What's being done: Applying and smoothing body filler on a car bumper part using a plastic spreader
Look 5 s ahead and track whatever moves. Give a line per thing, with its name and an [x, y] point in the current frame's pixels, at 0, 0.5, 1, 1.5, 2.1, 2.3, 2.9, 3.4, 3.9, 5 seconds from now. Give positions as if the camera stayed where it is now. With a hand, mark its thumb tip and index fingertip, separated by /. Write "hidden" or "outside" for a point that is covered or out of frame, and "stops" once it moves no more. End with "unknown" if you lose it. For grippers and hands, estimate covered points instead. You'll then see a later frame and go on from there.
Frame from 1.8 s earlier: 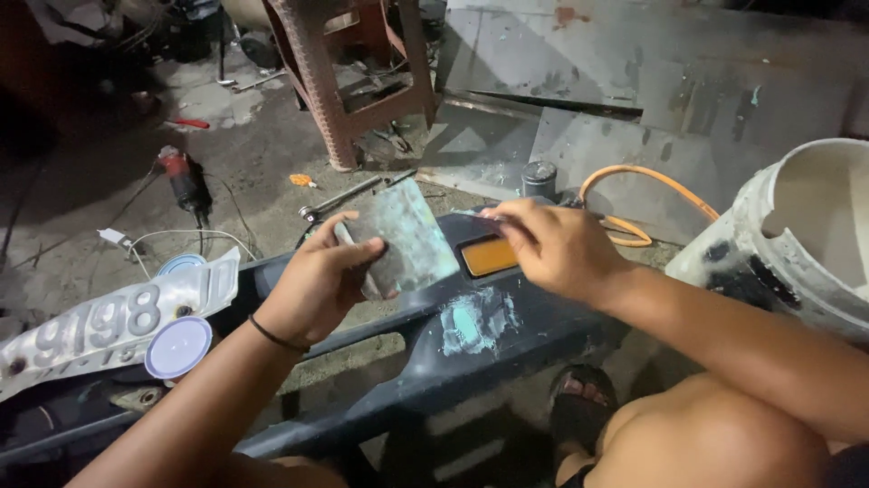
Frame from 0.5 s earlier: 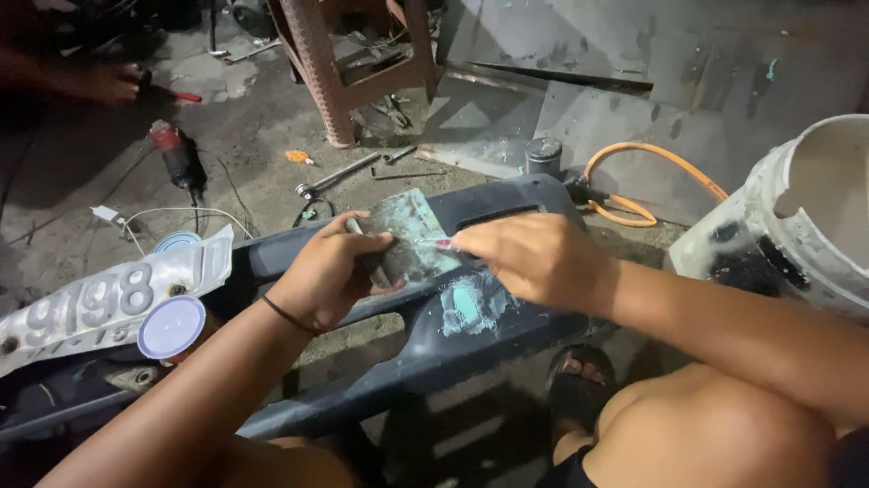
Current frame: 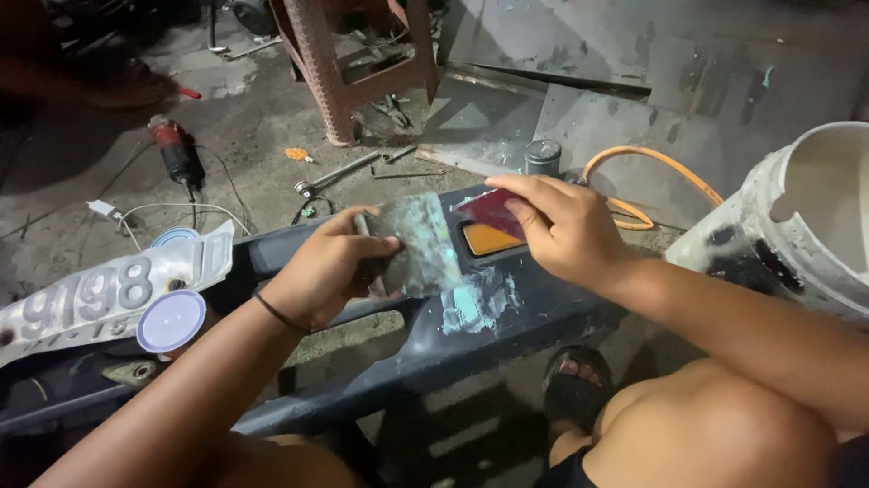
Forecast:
metal putty scraper: [411, 247] [409, 255] [420, 244] [420, 244] [420, 252] [419, 249] [411, 227] [423, 238] [425, 251] [431, 267]
red plastic spreader: [497, 213] [486, 249] [464, 233] [501, 197] [491, 239] [492, 230] [493, 218] [503, 224] [502, 218] [509, 235]
left hand: [396, 240]/[394, 219] [392, 243]/[391, 235] [398, 238]/[393, 223] [398, 237]/[396, 222] [405, 246]/[404, 236] [402, 241]/[399, 231] [385, 223]/[380, 212] [401, 237]/[394, 219] [406, 246]/[402, 230] [414, 258]/[412, 245]
right hand: [511, 201]/[493, 182] [500, 226]/[465, 225] [492, 245]/[467, 237] [522, 198]/[503, 179] [498, 217]/[476, 207] [501, 214]/[481, 202] [514, 209]/[493, 201] [519, 199]/[499, 181] [514, 197]/[493, 179] [513, 203]/[492, 183]

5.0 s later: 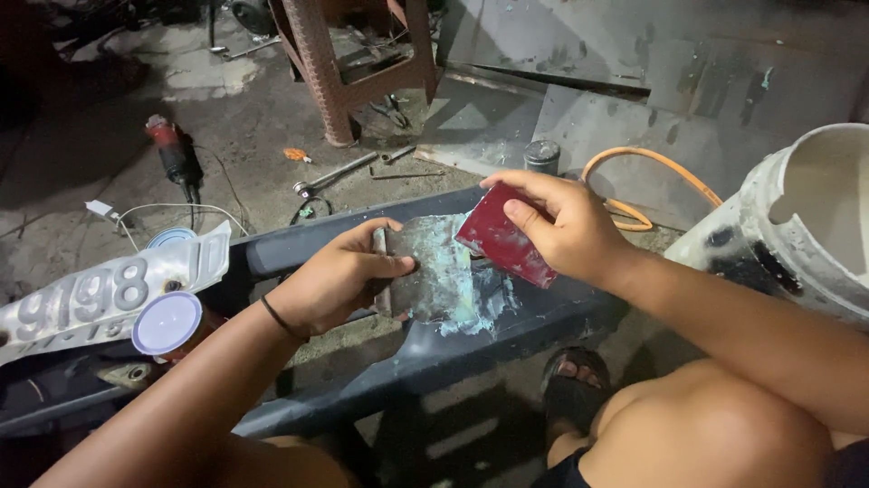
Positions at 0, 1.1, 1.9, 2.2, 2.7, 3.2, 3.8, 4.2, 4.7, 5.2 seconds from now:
metal putty scraper: [426, 267] [431, 277] [434, 275] [436, 278] [437, 282] [434, 281] [408, 251] [398, 248] [387, 248] [389, 248]
red plastic spreader: [505, 236] [503, 223] [486, 238] [497, 226] [487, 239] [499, 227] [489, 258] [489, 260] [472, 279] [459, 298]
left hand: [409, 258]/[408, 245] [418, 268]/[417, 250] [421, 266]/[421, 253] [420, 270]/[419, 254] [425, 275]/[426, 259] [414, 274]/[412, 262] [402, 247]/[397, 232] [391, 246]/[381, 222] [386, 245]/[376, 218] [383, 246]/[378, 223]
right hand: [509, 203]/[488, 183] [512, 195]/[491, 172] [497, 212]/[476, 188] [510, 199]/[491, 176] [497, 212]/[478, 188] [511, 195]/[495, 172] [483, 229]/[466, 208] [490, 233]/[474, 209] [478, 271]/[473, 263] [479, 314]/[456, 304]

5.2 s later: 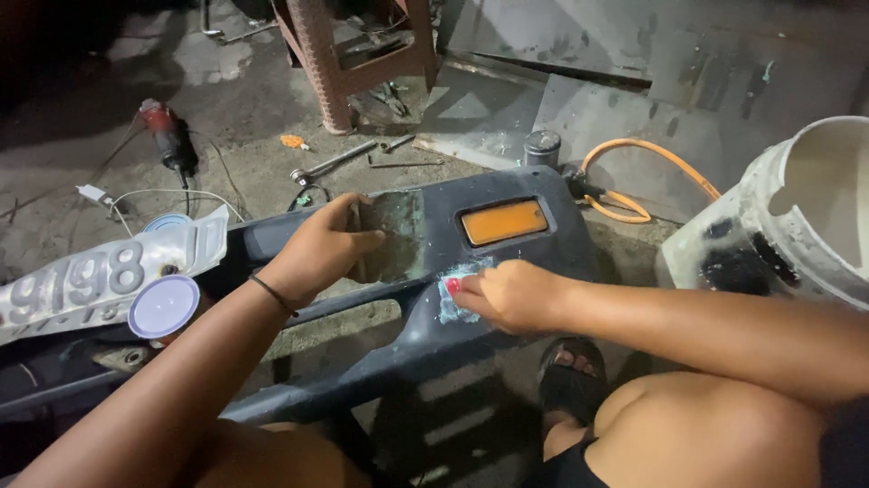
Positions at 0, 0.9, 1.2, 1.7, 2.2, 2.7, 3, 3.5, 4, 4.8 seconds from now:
metal putty scraper: [390, 236] [396, 234] [393, 236] [391, 235] [392, 233] [394, 230] [402, 229] [401, 228] [390, 229] [424, 212]
red plastic spreader: [459, 287] [451, 281] [452, 290] [476, 303] [453, 268] [458, 299] [473, 314] [461, 277] [469, 312] [489, 200]
left hand: [384, 233]/[378, 211] [389, 232]/[384, 209] [387, 232]/[383, 212] [380, 230]/[380, 212] [380, 226]/[378, 207] [385, 224]/[387, 209] [392, 222]/[392, 208] [394, 223]/[393, 205] [378, 224]/[380, 208] [409, 209]/[404, 192]
right hand: [478, 304]/[456, 294] [469, 282]/[452, 278] [468, 288]/[458, 287] [487, 301]/[483, 306] [472, 264]/[459, 273] [469, 292]/[467, 295] [485, 309]/[476, 308] [473, 277]/[467, 282] [475, 308]/[471, 308] [486, 204]/[478, 181]

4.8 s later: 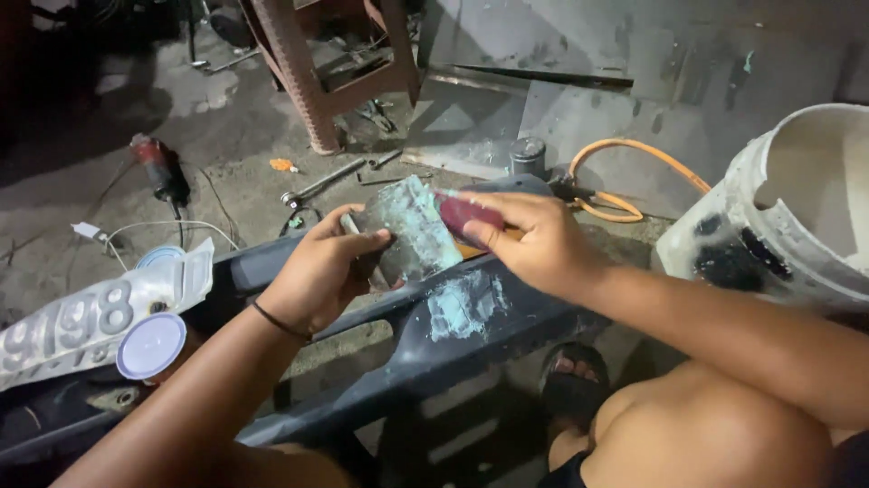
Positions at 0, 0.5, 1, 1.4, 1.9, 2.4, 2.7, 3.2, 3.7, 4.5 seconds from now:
metal putty scraper: [406, 233] [398, 227] [393, 214] [380, 263] [395, 277] [392, 250] [394, 246] [377, 232] [378, 228] [391, 261]
red plastic spreader: [468, 217] [461, 229] [480, 233] [472, 219] [467, 265] [476, 278] [475, 225] [443, 245] [484, 231] [468, 266]
left hand: [390, 232]/[385, 214] [375, 226]/[373, 213] [369, 218]/[356, 189] [366, 258]/[361, 236] [385, 266]/[386, 253] [378, 245]/[370, 230] [376, 241]/[370, 227] [358, 229]/[356, 215] [361, 232]/[356, 210] [378, 249]/[383, 241]
right hand: [467, 221]/[456, 199] [468, 234]/[451, 217] [469, 234]/[460, 222] [461, 198]/[464, 170] [442, 249]/[439, 224] [452, 269]/[448, 244] [480, 209]/[474, 199] [453, 257]/[457, 254] [483, 211]/[480, 190] [460, 242]/[442, 227]

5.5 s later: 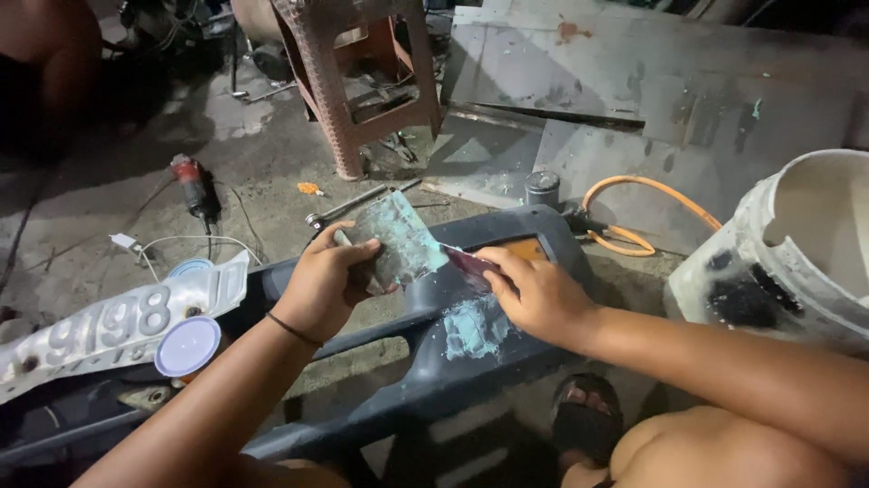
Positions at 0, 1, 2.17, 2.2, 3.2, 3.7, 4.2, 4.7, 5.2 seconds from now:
metal putty scraper: [394, 243] [404, 251] [421, 276] [424, 279] [415, 262] [416, 251] [415, 247] [424, 283] [423, 259]
red plastic spreader: [471, 266] [490, 291] [499, 253] [500, 253] [496, 288] [487, 267] [515, 239] [493, 284] [482, 265]
left hand: [380, 243]/[371, 227] [391, 248]/[387, 233] [410, 268]/[409, 255] [413, 270]/[413, 259] [407, 256]/[401, 241] [400, 248]/[399, 236] [404, 249]/[393, 225] [415, 273]/[411, 257] [406, 253]/[403, 242]
right hand: [491, 279]/[479, 260] [488, 272]/[467, 252] [510, 235]/[495, 209] [508, 236]/[493, 210] [497, 269]/[468, 255] [492, 270]/[483, 265] [521, 224]/[514, 195] [494, 262]/[470, 241] [496, 269]/[484, 255]

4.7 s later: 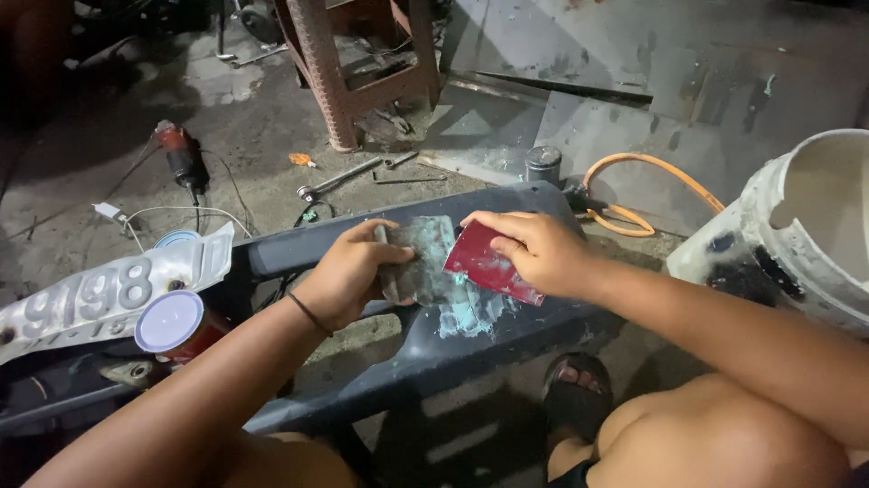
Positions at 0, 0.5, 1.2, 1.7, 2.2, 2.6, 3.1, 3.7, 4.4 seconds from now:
metal putty scraper: [420, 260] [419, 235] [421, 255] [394, 233] [384, 230] [390, 233] [390, 246] [399, 247] [398, 251]
red plastic spreader: [492, 263] [480, 242] [503, 223] [488, 273] [483, 321] [476, 293] [492, 318] [483, 294] [466, 283]
left hand: [410, 250]/[406, 233] [401, 229]/[398, 217] [415, 246]/[405, 225] [387, 225]/[379, 207] [381, 224]/[372, 200] [389, 229]/[379, 203] [393, 244]/[380, 217] [398, 242]/[390, 216] [406, 250]/[391, 224]
right hand: [493, 240]/[469, 217] [495, 247]/[483, 232] [518, 200]/[497, 171] [483, 250]/[463, 229] [483, 343]/[477, 338] [490, 302]/[477, 292] [500, 349]/[470, 332] [489, 318]/[461, 308] [484, 290]/[469, 286]

